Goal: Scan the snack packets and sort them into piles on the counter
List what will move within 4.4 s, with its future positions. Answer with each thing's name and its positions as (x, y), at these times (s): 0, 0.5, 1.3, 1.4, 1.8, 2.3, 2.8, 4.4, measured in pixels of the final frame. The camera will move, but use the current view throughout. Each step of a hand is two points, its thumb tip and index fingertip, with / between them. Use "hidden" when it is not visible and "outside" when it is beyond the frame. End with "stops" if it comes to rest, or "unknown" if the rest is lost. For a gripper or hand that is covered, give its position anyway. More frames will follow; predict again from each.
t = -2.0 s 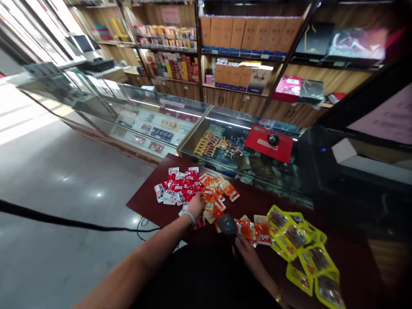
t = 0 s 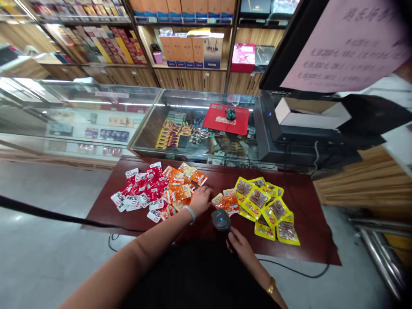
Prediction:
black barcode scanner: (221, 220) (225, 223) (201, 217) (202, 216) (226, 208) (230, 211) (202, 202) (250, 218)
orange snack packet: (220, 202) (222, 205) (183, 188) (182, 187) hidden hidden hidden hidden
orange snack packet: (230, 201) (230, 201) (230, 201) (230, 201) (230, 201) (212, 199) (194, 197) hidden
left hand: (213, 204)/(213, 192) (218, 205)/(218, 201) unknown
right hand: (229, 233)/(223, 227) (234, 236)/(228, 230) (209, 227)/(206, 223) (210, 227)/(207, 223) (234, 219)/(228, 216) (238, 221)/(233, 219) (208, 213)/(206, 210) (258, 233)/(251, 233)

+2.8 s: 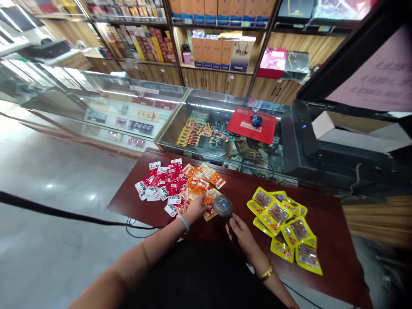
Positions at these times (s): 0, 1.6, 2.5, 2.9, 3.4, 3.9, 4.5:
black barcode scanner: (223, 206) (269, 232) (257, 203) (268, 218) (278, 227) (284, 235) (260, 217)
yellow snack packet: (262, 199) (264, 195) (236, 183) (226, 179) stops
yellow snack packet: (277, 214) (277, 214) (277, 214) (277, 214) (277, 214) (276, 212) (230, 200)
left hand: (209, 207)/(206, 201) (266, 204)/(257, 191) unknown
right hand: (230, 219)/(225, 214) (279, 250)/(268, 247) (265, 216)/(261, 223) (278, 232)/(270, 238) (287, 245)/(277, 245) (294, 254)/(283, 255) (272, 234)/(264, 241)

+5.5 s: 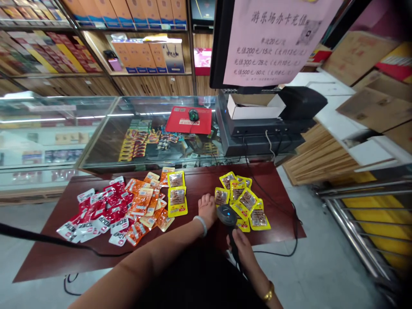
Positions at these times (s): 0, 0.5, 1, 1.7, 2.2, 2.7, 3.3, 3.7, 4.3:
black barcode scanner: (227, 215) (215, 211) (196, 213) (227, 214) (256, 221) (235, 210) (204, 208) (211, 206) (246, 218)
yellow snack packet: (221, 197) (199, 205) (177, 214) stops
yellow snack packet: (246, 202) (246, 202) (246, 202) (246, 202) (250, 200) (215, 202) (177, 199) (174, 194) (175, 194)
yellow snack packet: (243, 223) (243, 223) (243, 223) (243, 223) (243, 223) (243, 223) (243, 223) (243, 223) (239, 212)
left hand: (216, 206)/(214, 200) (194, 211)/(193, 213) (176, 221)/(175, 221) (212, 210)/(215, 208) (244, 208)/(241, 199) (212, 208)/(209, 205) (175, 203)/(172, 203) (181, 204)/(177, 196) (233, 215)/(232, 200)
right hand: (233, 230)/(230, 236) (222, 224)/(221, 232) (204, 224)/(204, 229) (234, 226)/(230, 232) (262, 235)/(254, 241) (241, 224)/(237, 231) (212, 219)/(211, 227) (219, 218)/(218, 226) (252, 233)/(247, 241)

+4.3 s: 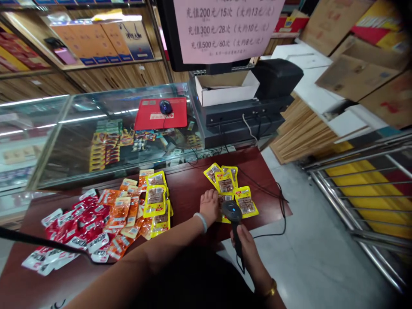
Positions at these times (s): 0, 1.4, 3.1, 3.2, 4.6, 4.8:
black barcode scanner: (231, 211) (207, 206) (179, 215) (182, 213) (207, 201) (191, 203)
yellow snack packet: (225, 206) (146, 203) hidden hidden hidden hidden
yellow snack packet: (225, 185) (225, 185) (153, 198) (152, 197) (145, 191) (145, 191)
yellow snack packet: (213, 173) (213, 173) (213, 173) (213, 173) (198, 188) (184, 194)
left hand: (221, 209)/(218, 193) (178, 193)/(171, 184) (142, 201)/(145, 201) (139, 205)/(138, 204) (196, 195)/(191, 187) (183, 200)/(178, 193)
right hand: (238, 226)/(234, 234) (214, 218)/(212, 222) (187, 227)/(189, 229) (191, 225)/(193, 230) (215, 216)/(213, 219) (200, 214)/(199, 219)

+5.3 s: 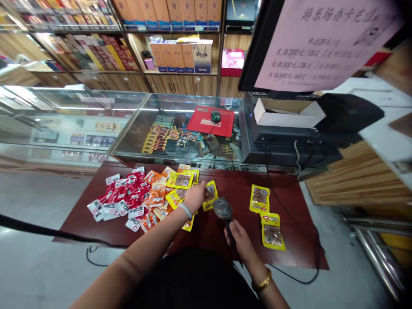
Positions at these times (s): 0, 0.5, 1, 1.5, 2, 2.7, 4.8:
black barcode scanner: (223, 209) (250, 227) (263, 231) (244, 216) (255, 235) hidden (193, 245)
yellow snack packet: (210, 194) (210, 184) stops
yellow snack packet: (259, 198) (259, 198) (257, 201) (230, 204) (209, 201) stops
yellow snack packet: (272, 233) (272, 233) (272, 233) (272, 233) (272, 233) (250, 217) (197, 217)
left hand: (205, 194)/(205, 187) (249, 194)/(247, 182) (253, 204)/(251, 193) (228, 208)/(227, 196) (249, 212)/(250, 201) (244, 225)/(242, 215) unknown
right hand: (230, 223)/(227, 228) (258, 243)/(248, 241) (273, 248)/(261, 245) (253, 232)/(246, 235) (264, 252)/(254, 246) unknown

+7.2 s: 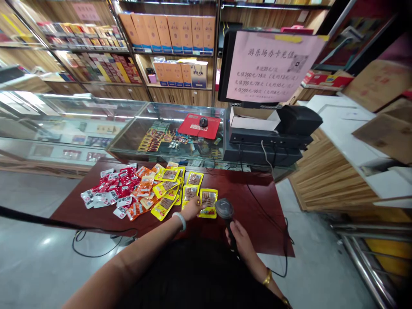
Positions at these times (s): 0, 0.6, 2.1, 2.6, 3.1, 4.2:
black barcode scanner: (224, 209) (219, 213) (218, 201) (215, 205) (215, 201) (200, 203)
yellow snack packet: (194, 179) (194, 179) (194, 179) (200, 187) (203, 195) (196, 191)
yellow snack packet: (190, 194) hidden (217, 189) stops
right hand: (231, 222)/(228, 228) (226, 225)/(224, 232) (222, 210)/(220, 217) (219, 214)/(217, 219) (219, 212)/(216, 221) (202, 214)/(202, 220)

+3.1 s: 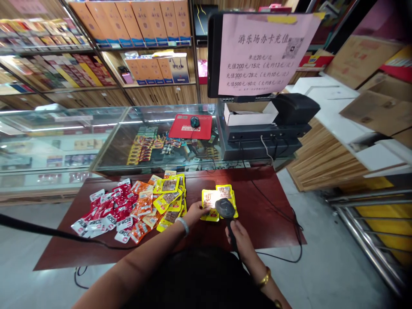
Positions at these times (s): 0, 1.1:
black barcode scanner: (225, 209) (209, 213)
yellow snack packet: (210, 203) (202, 201)
left hand: (212, 209)/(211, 206) (169, 188)/(167, 178)
right hand: (232, 221)/(229, 229) (214, 226)/(214, 230)

